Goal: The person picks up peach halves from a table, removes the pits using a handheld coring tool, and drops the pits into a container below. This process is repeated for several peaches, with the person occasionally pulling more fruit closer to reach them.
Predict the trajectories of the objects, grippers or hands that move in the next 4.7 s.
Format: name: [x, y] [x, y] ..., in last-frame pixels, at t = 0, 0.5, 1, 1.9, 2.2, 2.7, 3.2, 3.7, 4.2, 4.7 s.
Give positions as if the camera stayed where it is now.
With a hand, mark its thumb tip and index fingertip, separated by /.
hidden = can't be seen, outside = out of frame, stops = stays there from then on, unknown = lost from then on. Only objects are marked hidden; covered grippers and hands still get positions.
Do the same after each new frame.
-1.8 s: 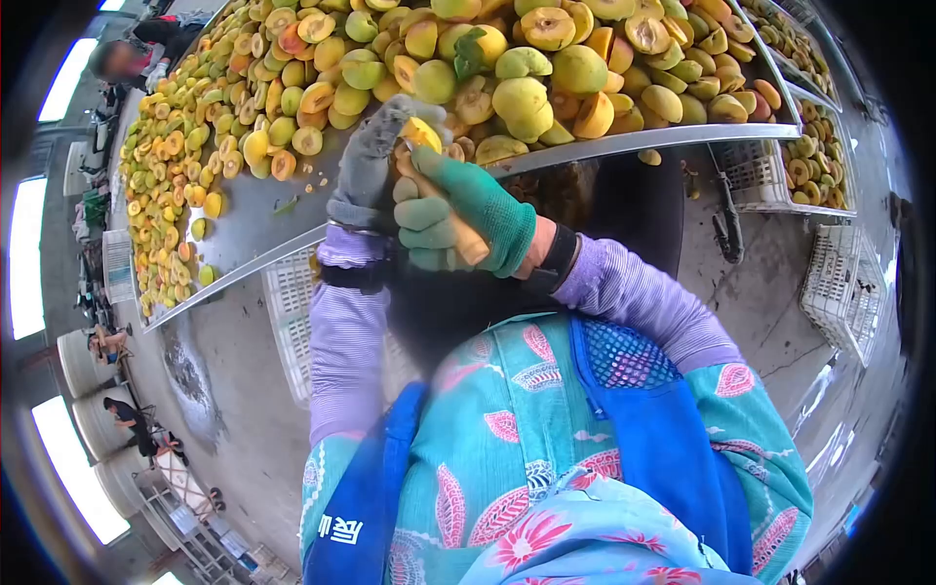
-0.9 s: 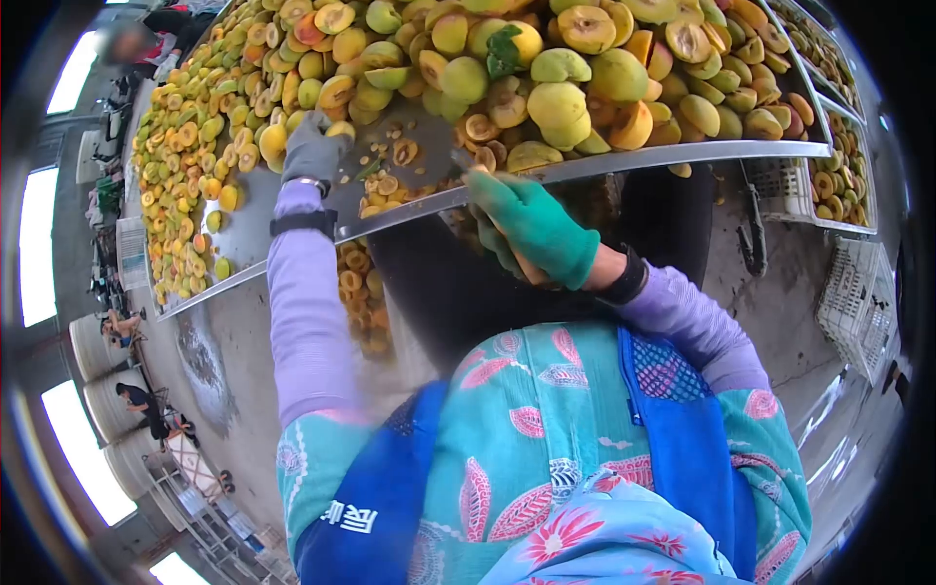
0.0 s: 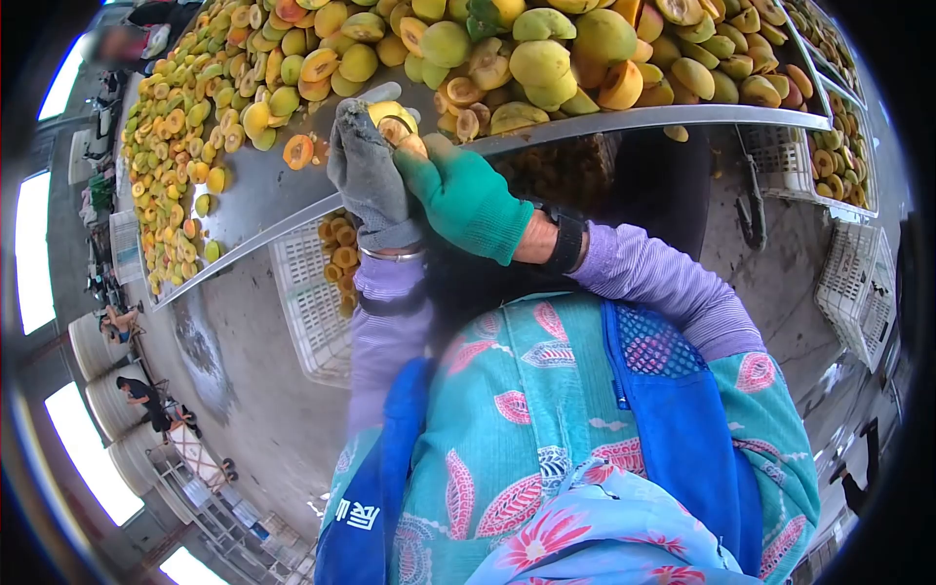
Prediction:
wooden-handled coring tool: [415, 151] [443, 213] [453, 189] [415, 140] [414, 147] [425, 161] [476, 214] [455, 205] [478, 190] [423, 221]
yellow-green peach half: [390, 123] [407, 116] [404, 111] [386, 127] [397, 128] [416, 138] hidden hidden hidden [402, 127]
left hand: [349, 113]/[381, 97] [385, 84]/[408, 84] [381, 80]/[410, 70] [402, 127]/[385, 96] [395, 121]/[394, 99] [396, 122]/[412, 108] [406, 123]/[404, 128] [422, 83]/[426, 79] [409, 56]/[435, 74] [350, 88]/[402, 97]
right hand: [400, 162]/[421, 166] [402, 143]/[394, 196] [415, 128]/[425, 179] [404, 151]/[425, 156] [403, 158]/[426, 157] [411, 166]/[423, 197] [435, 149]/[415, 173] [417, 103]/[404, 158] [416, 103]/[413, 155] [384, 159]/[395, 204]

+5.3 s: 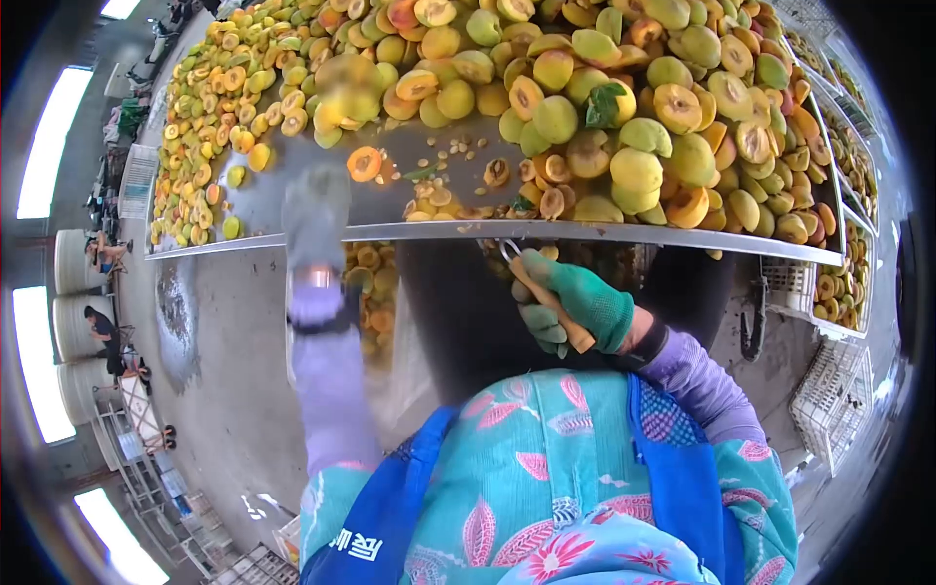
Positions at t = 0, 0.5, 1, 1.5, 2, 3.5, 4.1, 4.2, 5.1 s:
wooden-handled coring tool: [544, 297] [492, 206] [513, 227] [546, 285] [576, 264] [546, 212] [556, 226] [556, 225] [559, 233]
orange peach half: [366, 164] [470, 189] [510, 206] [531, 169] [478, 164] hidden hidden hidden hidden
yellow peach half: hidden hidden hidden hidden hidden [535, 183] [566, 200] [557, 191] [565, 202]
left hand: [343, 183]/[331, 171] [476, 179]/[482, 160] [488, 164]/[514, 168] [522, 135]/[540, 155] [452, 147]/[472, 132] [519, 181]/[515, 154] [565, 156]/[574, 166] [553, 156]/[555, 154] [552, 161]/[564, 167]
right hand: [532, 247]/[526, 289] [485, 217]/[505, 215] [503, 240]/[512, 240] [538, 202]/[520, 253] [569, 197]/[559, 255] [538, 220]/[526, 246] [553, 226]/[528, 246] [551, 221]/[524, 241] [551, 238]/[548, 232]

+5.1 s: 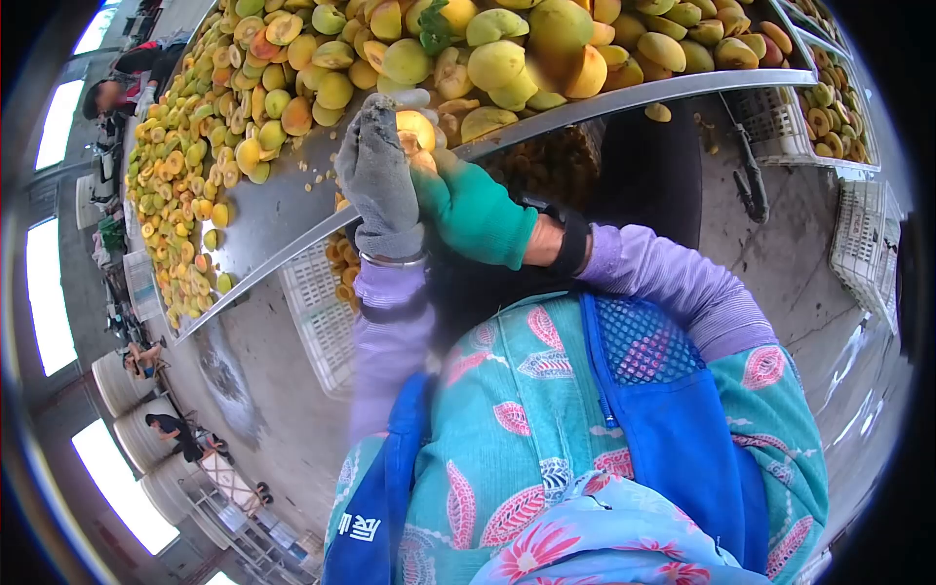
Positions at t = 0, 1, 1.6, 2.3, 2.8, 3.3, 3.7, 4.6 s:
wooden-handled coring tool: [424, 164] [453, 203] [467, 191] [420, 143] [421, 149] [443, 215] [443, 179] [408, 284]
yellow peach half: hidden hidden [293, 111] [402, 128] [396, 130] [406, 123] [413, 105] [275, 284]
left hand: [369, 107]/[403, 103] [274, 235]/[268, 224] [260, 134]/[276, 94] [358, 120]/[401, 107] [358, 123]/[385, 101] [369, 103]/[391, 99] [380, 68]/[410, 76] [278, 265]/[281, 254]
right hand: [406, 173]/[420, 167] [409, 161]/[425, 203] [429, 155]/[436, 194] [409, 158]/[442, 150] [410, 160]/[434, 159] [400, 161]/[411, 189] [395, 135]/[404, 164] [345, 254]/[388, 293]

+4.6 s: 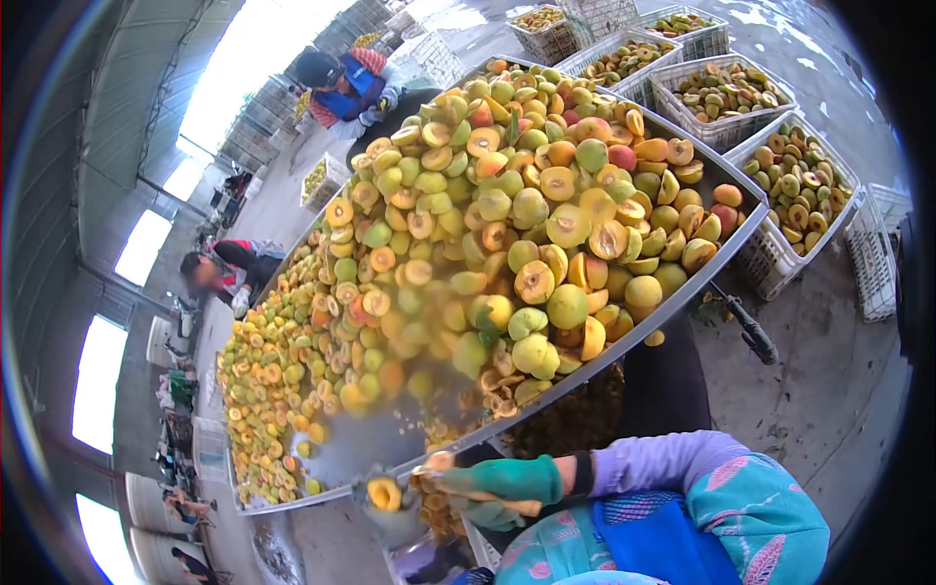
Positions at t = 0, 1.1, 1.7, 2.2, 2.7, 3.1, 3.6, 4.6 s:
wooden-handled coring tool: [480, 494] [474, 406] [499, 452] [495, 433] [470, 467] [504, 447] [461, 414] [488, 453]
yellow-green peach half: [421, 385] [453, 403] [477, 394] [469, 385] [410, 449] hidden hidden hidden
red-blushed peach half: [390, 377] [390, 377] [390, 377] [390, 377] [390, 377] [391, 363] [446, 412] [467, 396]
left hand: [387, 483]/[387, 476] [443, 394]/[443, 378] [455, 370]/[471, 371] [449, 359]/[473, 361] [402, 437]/[410, 428] [403, 369]/[387, 368] [423, 407]/[432, 387] [441, 380]/[462, 376]
right hand: [448, 480]/[470, 499] [470, 421]/[485, 414] [477, 406]/[474, 434] [469, 396]/[468, 422] [447, 446]/[462, 473] [478, 429]/[486, 449] [457, 424]/[475, 419] [460, 415]/[467, 442]

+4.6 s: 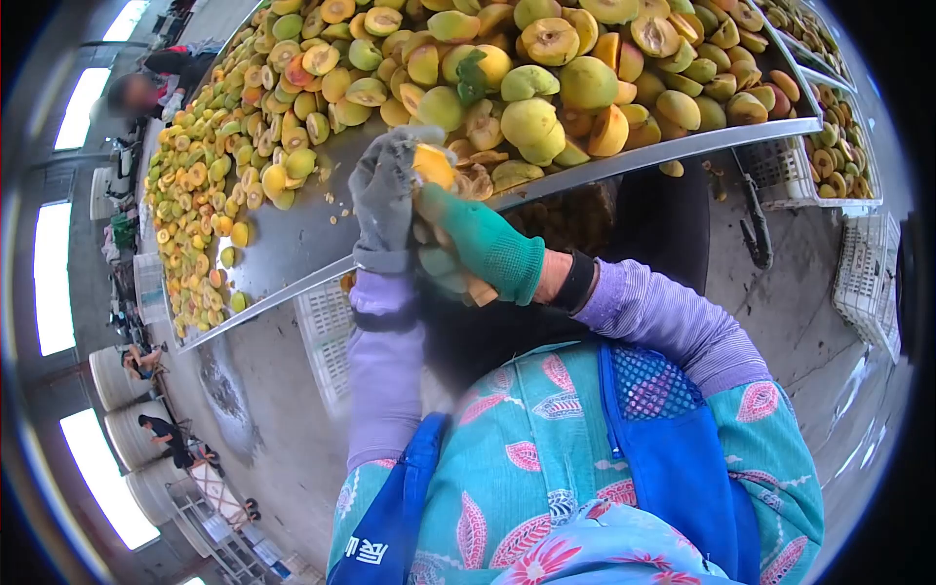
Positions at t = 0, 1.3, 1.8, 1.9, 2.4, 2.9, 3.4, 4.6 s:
wooden-handled coring tool: [456, 256] [407, 210] [420, 219] [441, 263] [465, 273] [485, 279] [419, 219] [467, 282]
large yellow peach half: [275, 180] [382, 204] [401, 190] [409, 187] [432, 194] hidden hidden hidden
yellow-orange peach half: hidden hidden hidden hidden hidden [361, 194] [401, 202] [342, 274]
left hand: [397, 137]/[427, 137] [352, 201]/[365, 173] [359, 176]/[379, 158] [369, 164]/[388, 153] [419, 161]/[437, 157] [329, 233]/[315, 233] [353, 190]/[407, 180] [339, 256]/[352, 244]
right hand: [420, 190]/[426, 234] [397, 225]/[422, 224] [400, 212]/[415, 239] [406, 209]/[413, 247] [418, 217]/[437, 265] [465, 239]/[466, 275] [413, 231]/[434, 228] [433, 243]/[453, 284]

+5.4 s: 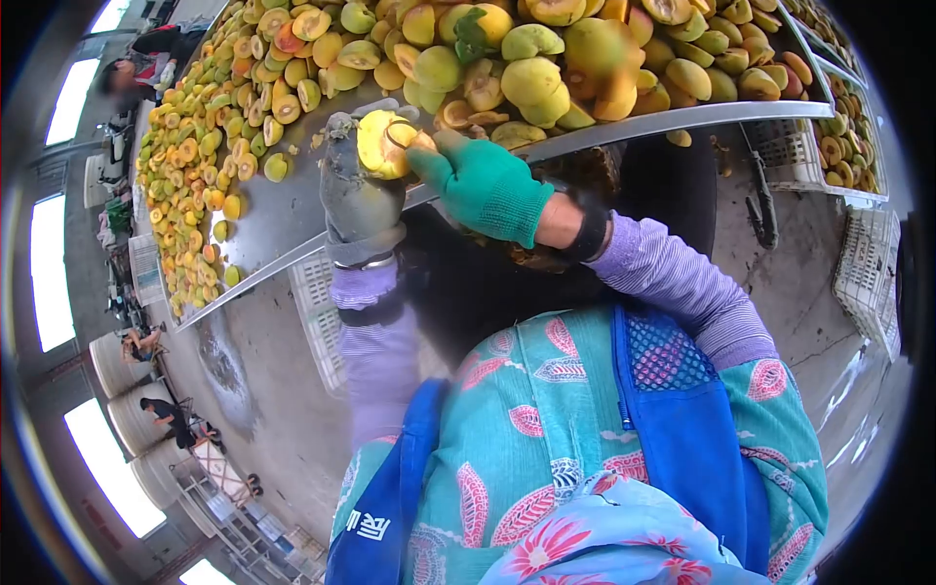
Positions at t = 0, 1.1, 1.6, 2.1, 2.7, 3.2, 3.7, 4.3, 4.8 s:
wooden-handled coring tool: [421, 146] [460, 212] [467, 199] [502, 240] [435, 145] [438, 171] [446, 174] [471, 204] [456, 137]
green-skinned peach half: [385, 143] [449, 112] [443, 124] hidden hidden hidden hidden hidden hidden
pale yellow peach half: hidden hidden hidden hidden [404, 132] [418, 144] [433, 144] [451, 101] [442, 114]
left hand: [371, 132]/[385, 107] [435, 84]/[446, 86] [427, 88]/[460, 103] [394, 135]/[385, 101] [397, 123]/[407, 106] [364, 123]/[411, 109] [391, 111]/[428, 109] [439, 52]/[451, 64] [432, 94]/[440, 78]
right hand: [419, 161]/[429, 158] [438, 140]/[435, 187] [431, 139]/[431, 181] [467, 179]/[482, 226] [422, 156]/[441, 162] [423, 185]/[444, 178] [435, 183]/[443, 180] [448, 126]/[442, 184] [447, 143]/[456, 160]

